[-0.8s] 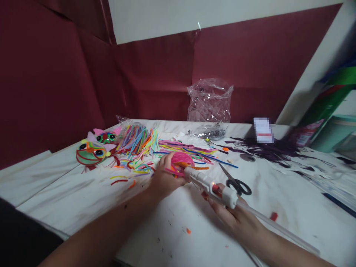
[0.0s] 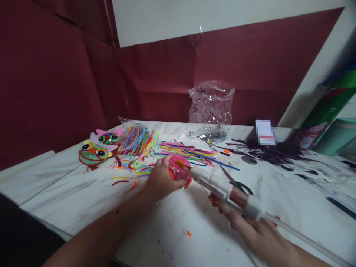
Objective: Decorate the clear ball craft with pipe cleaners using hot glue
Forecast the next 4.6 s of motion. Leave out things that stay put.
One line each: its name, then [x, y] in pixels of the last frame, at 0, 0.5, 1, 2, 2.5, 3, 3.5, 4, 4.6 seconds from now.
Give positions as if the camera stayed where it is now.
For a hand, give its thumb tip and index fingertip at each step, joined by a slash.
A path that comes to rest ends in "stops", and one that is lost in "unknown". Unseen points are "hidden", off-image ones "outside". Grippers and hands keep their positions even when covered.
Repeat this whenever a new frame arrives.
clear ball craft decorated with pink pipe cleaners: [180, 170] [175, 165] [183, 170] [187, 175] [187, 175] [188, 174] [193, 177] stops
white hot glue gun: [228, 193] [218, 177] [210, 194] stops
left hand: [185, 180]/[176, 158] [181, 172]/[171, 152] [187, 180]/[180, 156] [188, 177]/[181, 160] [186, 172]/[182, 159] [186, 171]/[180, 157] [192, 179]/[186, 160] [192, 178]/[188, 162] [186, 171]/[182, 173]
right hand: [220, 206]/[215, 200] [227, 187]/[223, 181] [199, 180]/[200, 166] [195, 179]/[200, 172] [195, 178]/[200, 171] unknown

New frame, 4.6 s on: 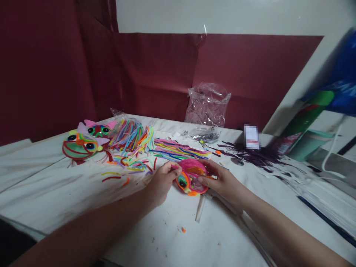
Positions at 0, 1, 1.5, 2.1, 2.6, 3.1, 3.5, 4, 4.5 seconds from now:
clear ball craft decorated with pink pipe cleaners: [191, 177] [191, 176] [192, 175] [190, 175] [190, 173] [187, 173] [186, 168] [182, 168] [187, 176]
left hand: [184, 169]/[179, 171] [182, 169]/[178, 168] [180, 170]/[180, 171] [185, 169]/[179, 163] [182, 165]/[177, 161] [180, 163]/[177, 160] [179, 161]/[180, 162] [171, 158]/[176, 163] [182, 177]/[181, 172]
right hand: [197, 177]/[196, 162] [197, 177]/[196, 163] [198, 177]/[195, 161] [202, 165]/[194, 159] [209, 158]/[200, 159] unknown

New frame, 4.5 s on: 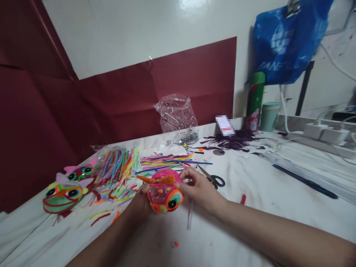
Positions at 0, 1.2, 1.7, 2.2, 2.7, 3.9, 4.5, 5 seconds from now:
white hot glue gun: [190, 198] [190, 198] [190, 198] [190, 198] [190, 198] [190, 198] [216, 160] [214, 199]
left hand: [163, 193]/[161, 189] [161, 183]/[159, 178] [169, 194]/[155, 175] [173, 197]/[157, 174] [174, 199]/[158, 174] [165, 188]/[155, 175] [171, 191]/[158, 174] [170, 193]/[158, 174]
right hand: [174, 185]/[182, 181] [180, 187]/[180, 161] [179, 192]/[176, 188] [179, 193]/[174, 194] [176, 189]/[181, 196] [224, 201]/[210, 190] [215, 182]/[221, 192] [212, 216]/[208, 206]

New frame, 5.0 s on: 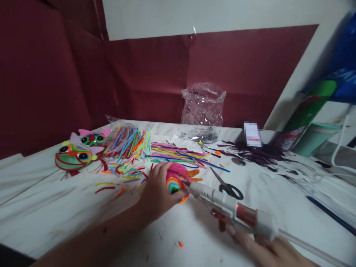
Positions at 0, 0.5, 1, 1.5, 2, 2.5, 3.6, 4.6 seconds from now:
white hot glue gun: [236, 212] [229, 210] stops
left hand: [182, 187]/[173, 163] [185, 192]/[176, 165] [186, 193]/[177, 166] [184, 191]/[175, 165] [184, 192]/[176, 165] [184, 193]/[176, 165] stops
right hand: [231, 230]/[224, 216] [226, 228]/[220, 215] [223, 222]/[220, 225] [226, 228]/[222, 210] [225, 227]/[218, 215] [224, 228]/[219, 217] [222, 219]/[219, 226] [220, 225]/[223, 232]

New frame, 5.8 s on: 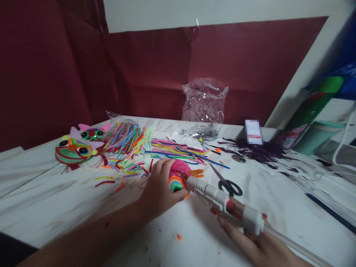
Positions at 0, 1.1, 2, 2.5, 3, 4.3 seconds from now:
right hand: [220, 215]/[221, 225] [219, 217]/[222, 228] [219, 217]/[220, 224] [221, 215]/[219, 226] [222, 217]/[221, 225] [223, 217]/[217, 205]

